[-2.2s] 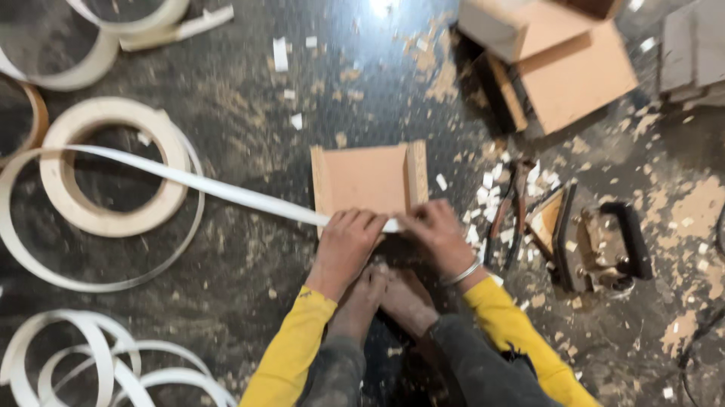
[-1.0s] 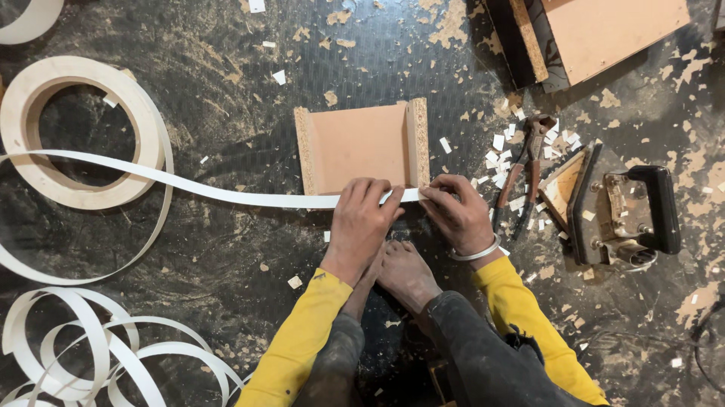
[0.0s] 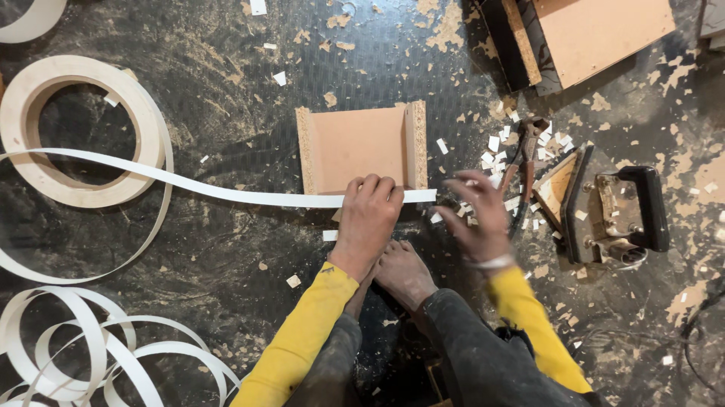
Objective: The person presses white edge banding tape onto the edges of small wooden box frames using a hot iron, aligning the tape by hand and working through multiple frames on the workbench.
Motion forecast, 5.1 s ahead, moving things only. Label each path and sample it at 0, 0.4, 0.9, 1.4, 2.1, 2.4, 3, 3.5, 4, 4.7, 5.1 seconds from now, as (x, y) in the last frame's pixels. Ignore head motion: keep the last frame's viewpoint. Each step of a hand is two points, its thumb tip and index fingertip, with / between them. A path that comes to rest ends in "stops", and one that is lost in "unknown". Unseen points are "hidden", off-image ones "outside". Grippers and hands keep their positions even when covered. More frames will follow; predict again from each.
metal iron with black handle: (614, 209) (620, 208) (544, 226) (488, 215) (436, 207) (407, 205) (463, 200) (406, 199) (331, 189) (466, 196) (349, 200)
long white edge banding strip: (176, 180) (176, 180) (175, 175) (179, 178) (179, 181) (175, 188) (172, 187) (174, 191) (175, 189) (150, 192) (159, 193)
left hand: (393, 206)/(396, 190) (398, 202)/(399, 195) (407, 199)/(405, 194) (408, 203)/(405, 192) (343, 213)/(340, 196) (339, 214)/(334, 200) (333, 211)/(328, 198) (307, 216)/(299, 210) (271, 213)/(264, 203) (281, 205)/(270, 201) (272, 211)/(263, 205)
right hand: (434, 210)/(447, 182) (623, 180)/(672, 177) (547, 210)/(549, 194) (478, 205)/(503, 199) (432, 211)/(456, 197) (400, 210)/(416, 182) (449, 202)/(466, 179) (389, 207)/(412, 184) (294, 210)/(322, 187) (452, 222)/(467, 198) (317, 234)/(338, 209)

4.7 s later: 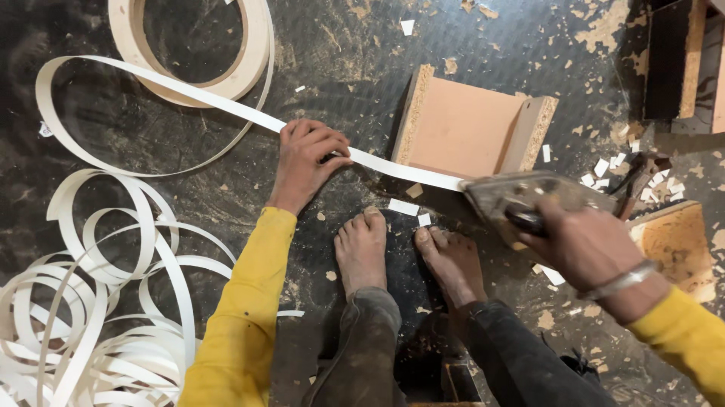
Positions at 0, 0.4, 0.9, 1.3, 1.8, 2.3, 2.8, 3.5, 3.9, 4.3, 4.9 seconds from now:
small three-sided wooden box frame: (470, 133) (470, 133) (470, 133) (470, 133) (470, 133) (470, 133) (473, 135) (458, 137) (460, 136) (454, 126) (473, 126)
metal iron with black handle: (538, 213) (430, 179) (545, 222) (436, 169) (509, 213) (703, 294) (713, 299) stops
long white edge banding strip: (232, 107) (258, 111) (244, 110) (258, 112) (259, 108) (270, 110) (343, 99) (321, 109) (302, 105) (353, 121) (236, 101)
left hand: (351, 162)/(342, 154) (339, 165)/(333, 156) (345, 165)/(337, 155) (334, 166)/(332, 144) (332, 171)/(325, 150) (360, 188)/(355, 155) (425, 143)/(421, 106) (415, 112)/(390, 83) (410, 110)/(394, 89) (405, 100)/(389, 85) (396, 105)/(394, 107)
right hand: (521, 235)/(545, 216) (387, 203)/(414, 185) (531, 237)/(552, 228) (405, 203)/(419, 197) (501, 226)/(487, 206) (428, 259)/(419, 244) (430, 184)/(447, 130) (456, 199)/(470, 174) (416, 148)/(433, 111) (515, 130)/(560, 102) (527, 121)/(585, 85)

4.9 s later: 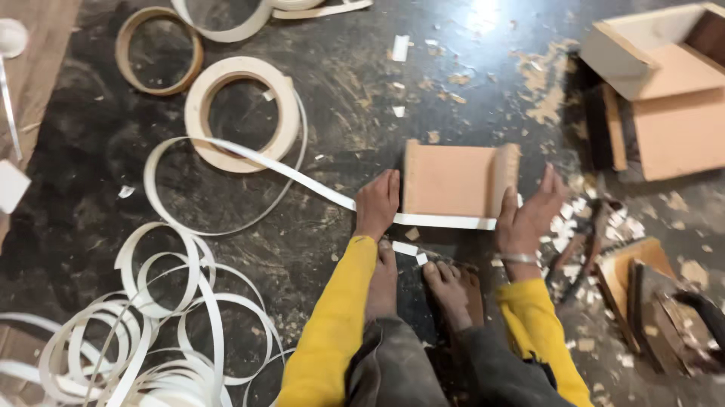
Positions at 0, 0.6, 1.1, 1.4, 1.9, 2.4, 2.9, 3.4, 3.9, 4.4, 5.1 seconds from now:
small three-sided wooden box frame: (459, 184) (457, 188) (457, 188) (454, 188) (452, 188) (453, 187) (453, 188) (443, 185) (440, 183) (443, 185) (454, 187)
long white edge banding strip: (289, 172) (282, 183) (192, 187) (218, 198) stops
left hand: (395, 170)/(394, 172) (400, 222)/(394, 220) (348, 212)/(340, 209) (437, 170)/(400, 142) (437, 174)/(405, 143) (428, 168)/(399, 152) (415, 165)/(398, 159) (398, 166)/(389, 162) (396, 162)/(388, 160) (399, 166)/(390, 162) (403, 177)/(392, 173)
right hand: (501, 179)/(541, 150) (411, 227)/(421, 218) (402, 231)/(416, 222) (464, 180)/(499, 157) (477, 179)/(523, 163) (484, 179)/(523, 161) (495, 178)/(513, 162) (437, 179)/(457, 153) (521, 169)/(525, 153) (502, 225)/(503, 226) (558, 232)/(563, 244)

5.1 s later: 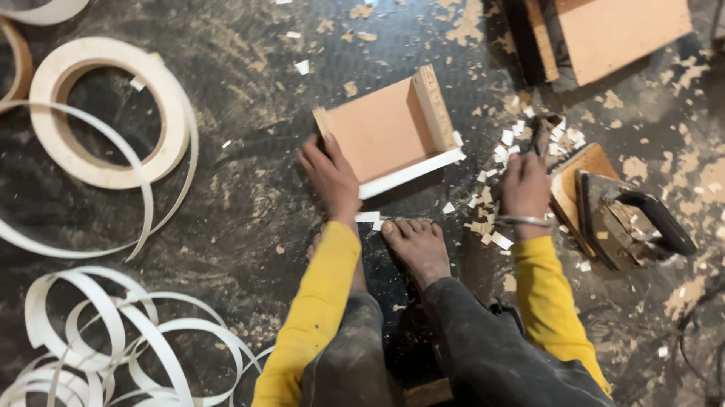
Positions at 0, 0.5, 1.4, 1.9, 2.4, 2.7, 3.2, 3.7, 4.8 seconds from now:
small three-sided wooden box frame: (389, 133) (370, 131) (369, 139) (372, 133) stops
metal iron with black handle: (632, 220) (632, 220) (628, 227) (502, 184) (457, 153) (462, 163) (492, 226) (599, 203) (598, 199)
left hand: (330, 137)/(318, 134) (387, 210)/(383, 183) (402, 203)/(393, 183) (404, 201)/(398, 182) (399, 196)/(396, 180) (398, 194)/(395, 179) (401, 198)/(393, 180) (398, 198)/(390, 180) (390, 198)/(385, 176)
right hand: (504, 154)/(511, 165) (416, 128)/(419, 92) (397, 248)/(391, 230) (519, 169)/(511, 157) (447, 131)/(464, 130) (457, 146)/(468, 146) (495, 222)/(502, 208) (388, 262)/(379, 240) (417, 132)/(458, 98)

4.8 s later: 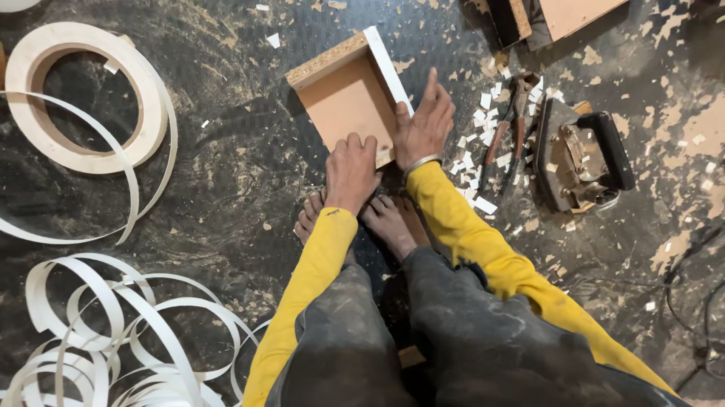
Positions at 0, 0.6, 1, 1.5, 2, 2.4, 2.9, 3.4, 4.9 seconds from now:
small three-sided wooden box frame: (353, 104) (366, 88) (361, 94) stops
metal iron with black handle: (582, 156) (582, 156) (582, 156) (582, 156) (582, 156) (582, 156) (582, 156) (582, 156) (471, 156)
long white edge banding strip: (17, 231) (17, 231) outside (164, 99) (197, 163) (209, 157) (214, 156) (211, 157) (195, 165)
left hand: (376, 171)/(370, 150) (384, 148)/(365, 114) (172, 175)/(166, 175) (390, 161)/(377, 151) (396, 165)/(392, 144) (400, 163)/(399, 145) (398, 164)/(394, 146) (399, 166)/(396, 150) (408, 159)/(403, 146)
right hand: (396, 101)/(437, 64) (372, 202)/(359, 186) (415, 149)/(421, 113) (422, 148)/(419, 125) (413, 159)/(407, 140) (422, 156)/(425, 134) (424, 155)/(425, 137) (464, 150)/(482, 112) (478, 157)/(493, 133)

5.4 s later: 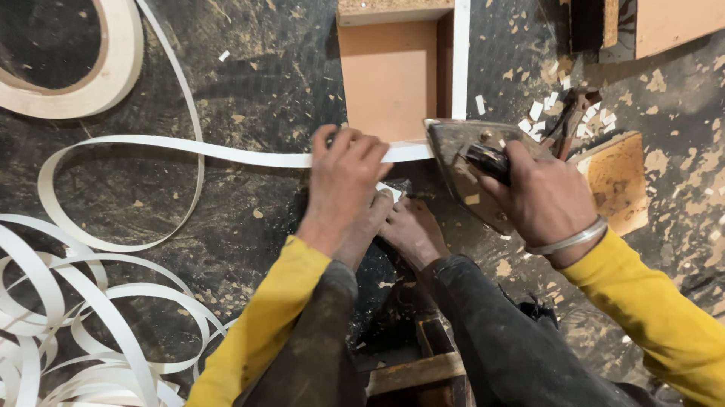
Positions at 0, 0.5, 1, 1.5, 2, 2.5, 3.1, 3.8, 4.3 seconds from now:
metal iron with black handle: (487, 172) (440, 165) (411, 159) (376, 148) (497, 148) (375, 149) (456, 142) (392, 141) (399, 143)
long white edge banding strip: (195, 146) (193, 159) (189, 157) (191, 154) (185, 156) (178, 158) (198, 159) (198, 153) (193, 152)
left hand: (387, 174)/(385, 151) (373, 168)/(369, 148) (353, 166)/(346, 150) (321, 170)/(314, 149) (329, 168)/(319, 152) (320, 167)/(306, 152) (337, 151)/(337, 145) (341, 185)/(340, 144) (340, 167)/(336, 144)
right hand: (481, 177)/(511, 161) (437, 171)/(471, 159) (401, 166)/(430, 142) (357, 159)/(390, 137) (500, 157)/(528, 134) (350, 167)/(383, 143) (455, 142)/(487, 124) (379, 140)/(414, 122) (392, 147)/(422, 128)

